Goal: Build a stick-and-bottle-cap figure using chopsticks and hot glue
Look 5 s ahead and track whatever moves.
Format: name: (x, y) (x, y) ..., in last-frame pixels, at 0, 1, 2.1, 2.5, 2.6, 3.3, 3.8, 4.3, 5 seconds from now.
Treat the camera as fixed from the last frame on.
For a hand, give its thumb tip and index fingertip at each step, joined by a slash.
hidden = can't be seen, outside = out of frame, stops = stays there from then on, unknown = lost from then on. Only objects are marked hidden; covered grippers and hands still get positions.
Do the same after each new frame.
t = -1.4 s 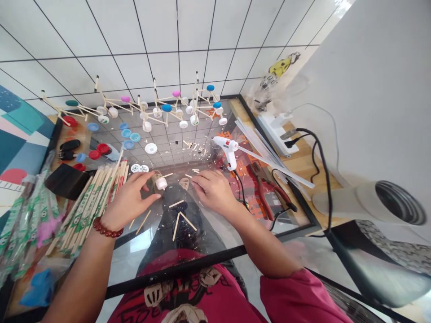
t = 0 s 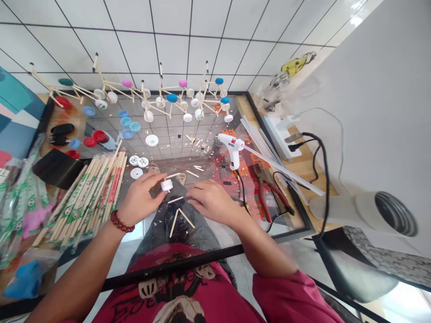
short wooden stick piece: (176, 200) (177, 192) (178, 190) stops
right hand: (188, 199)/(187, 199) (185, 191)/(183, 193) (188, 189)/(178, 176) (186, 189)/(179, 182) (186, 189)/(179, 186) (184, 189)/(179, 189) (189, 187)/(186, 189) (225, 174)/(226, 177) (196, 174)/(193, 174)

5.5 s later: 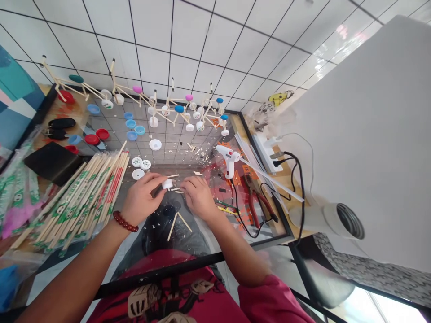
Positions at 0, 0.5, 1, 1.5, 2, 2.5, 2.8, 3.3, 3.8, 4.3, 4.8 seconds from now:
short wooden stick piece: (176, 189) (177, 189) (177, 189) (175, 191) (177, 190) (180, 185) (184, 185) (181, 190) stops
right hand: (182, 188)/(178, 188) (181, 188)/(178, 189) (183, 188)/(178, 189) (178, 189)/(175, 190) (187, 186)/(182, 184) (186, 185)/(183, 186) (197, 182)/(191, 181) (189, 189)/(185, 190) (187, 196)/(182, 191) (183, 194)/(182, 195) (184, 190)/(179, 190)

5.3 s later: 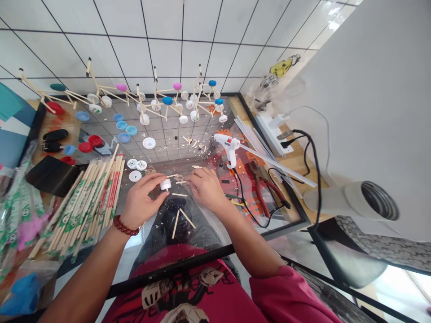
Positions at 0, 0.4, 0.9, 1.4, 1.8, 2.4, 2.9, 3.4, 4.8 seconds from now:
short wooden stick piece: (182, 182) (176, 190) (175, 191) (175, 190) (174, 190) (174, 190) (178, 186) (176, 186) (185, 180)
right hand: (188, 181)/(185, 183) (183, 188)/(181, 190) (181, 189)/(178, 192) (185, 188)/(183, 189) (184, 187)/(181, 191) (183, 188)/(180, 191) (190, 183)/(185, 183) (182, 191)/(181, 194) (222, 170)/(226, 169)

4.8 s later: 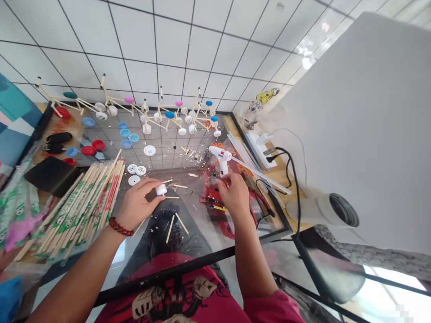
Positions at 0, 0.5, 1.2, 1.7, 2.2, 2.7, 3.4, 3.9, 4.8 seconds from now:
white hot glue gun: (221, 156) (217, 154) (190, 185) (189, 188) (188, 189) (188, 189) (190, 188) stops
left hand: (164, 194)/(163, 186) (159, 194)/(164, 186) (156, 189)/(162, 182) stops
right hand: (215, 179)/(219, 178) (213, 161)/(215, 160) (194, 193)/(189, 190) (193, 196)/(188, 194) (193, 196)/(189, 196) (193, 196)/(190, 195) stops

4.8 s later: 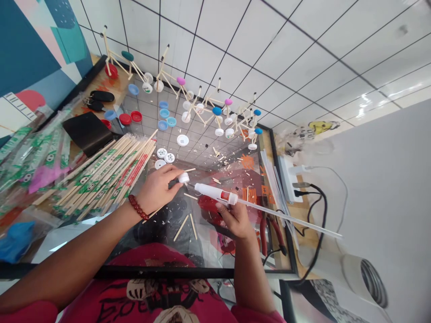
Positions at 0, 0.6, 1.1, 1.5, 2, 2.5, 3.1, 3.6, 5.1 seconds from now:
white hot glue gun: (219, 195) (218, 195) (241, 185) (254, 181) stops
short wooden stick piece: (191, 196) (191, 196) (191, 196) (191, 196) (191, 196) (192, 190) (191, 187) (190, 186) (188, 186)

